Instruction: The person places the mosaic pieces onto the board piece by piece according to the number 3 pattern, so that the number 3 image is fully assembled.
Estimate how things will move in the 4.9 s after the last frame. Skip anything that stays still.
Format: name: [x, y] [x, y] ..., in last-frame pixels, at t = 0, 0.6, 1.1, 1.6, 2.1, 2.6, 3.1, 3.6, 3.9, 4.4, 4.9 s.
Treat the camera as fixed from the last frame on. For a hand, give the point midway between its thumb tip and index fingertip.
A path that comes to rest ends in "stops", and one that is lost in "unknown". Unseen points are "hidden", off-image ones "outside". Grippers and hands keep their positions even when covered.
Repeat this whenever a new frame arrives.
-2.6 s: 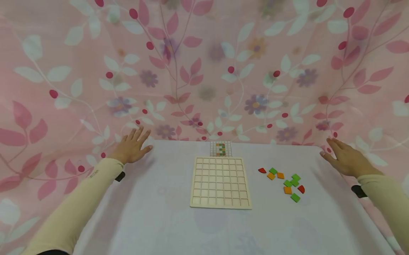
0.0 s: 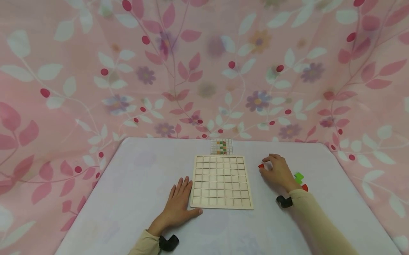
red quarter-circle mosaic piece: [261, 166] [260, 167] [255, 164] [254, 163] [254, 159] [246, 159] [237, 159] [230, 161] [227, 162] stops
right hand: [261, 167] [261, 168] [259, 167] [255, 164] [254, 161] [245, 161] [236, 162] [228, 164] [226, 165] stops

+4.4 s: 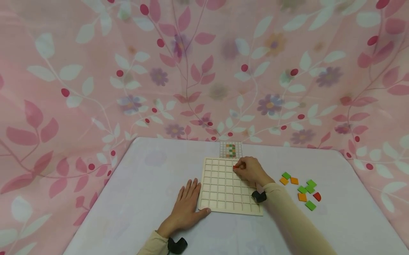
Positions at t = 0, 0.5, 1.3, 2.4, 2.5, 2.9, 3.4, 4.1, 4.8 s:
right hand: [234, 170] [234, 172] [234, 172] [234, 171] [235, 171] [248, 170] [280, 173] [288, 177] [283, 176]

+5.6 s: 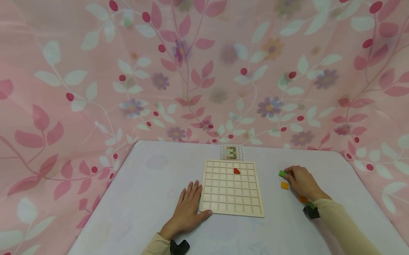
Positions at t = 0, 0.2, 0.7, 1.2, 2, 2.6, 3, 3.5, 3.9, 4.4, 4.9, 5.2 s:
green square mosaic piece: [282, 174] [280, 172] [266, 169] [256, 167] [241, 168] [233, 169] [231, 169] stops
right hand: [285, 175] [282, 172] [269, 169] [258, 167] [242, 168] [235, 169] [231, 170] [230, 172] [229, 172] [230, 172] [231, 171] [232, 167]

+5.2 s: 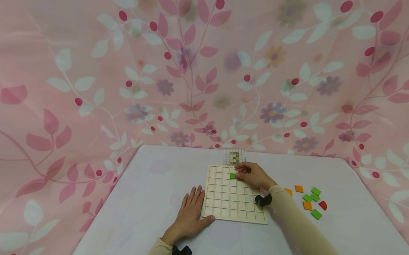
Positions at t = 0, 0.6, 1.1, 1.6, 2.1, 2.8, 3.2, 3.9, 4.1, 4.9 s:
orange square mosaic piece: [299, 188] [299, 188] [299, 188] [299, 188] [299, 188] [299, 187] [299, 188] [298, 186] [299, 186] [290, 181]
right hand: [235, 172] [240, 166] [263, 166] [294, 181] [302, 186] [297, 189] [298, 189] [301, 190] [302, 190] [293, 184]

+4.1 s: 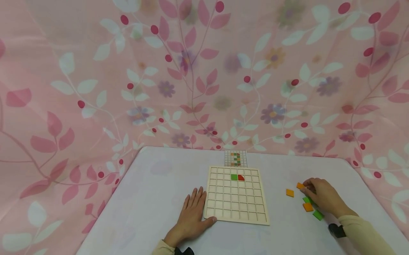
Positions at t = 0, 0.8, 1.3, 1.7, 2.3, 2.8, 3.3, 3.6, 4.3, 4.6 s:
orange square mosaic piece: [300, 186] [291, 182] [273, 176] [262, 174] [250, 173] [241, 172] [232, 172] [229, 173] [226, 175] [226, 175]
right hand: [303, 191] [294, 185] [275, 178] [265, 176] [252, 175] [242, 174] [233, 174] [229, 174] [227, 176] [227, 177]

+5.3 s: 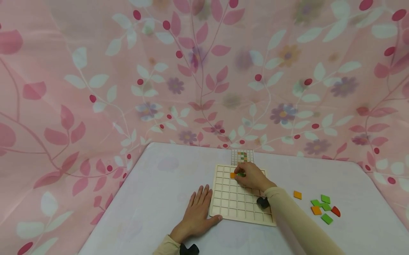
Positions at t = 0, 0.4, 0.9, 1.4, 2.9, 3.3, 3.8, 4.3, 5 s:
green square mosaic piece: [325, 199] [325, 199] [325, 199] [325, 199] hidden [334, 201] [331, 200] [323, 196] [323, 193]
right hand: [234, 177] [233, 176] [241, 173] [270, 176] [313, 200] [334, 199] [333, 202] [327, 199] [326, 197]

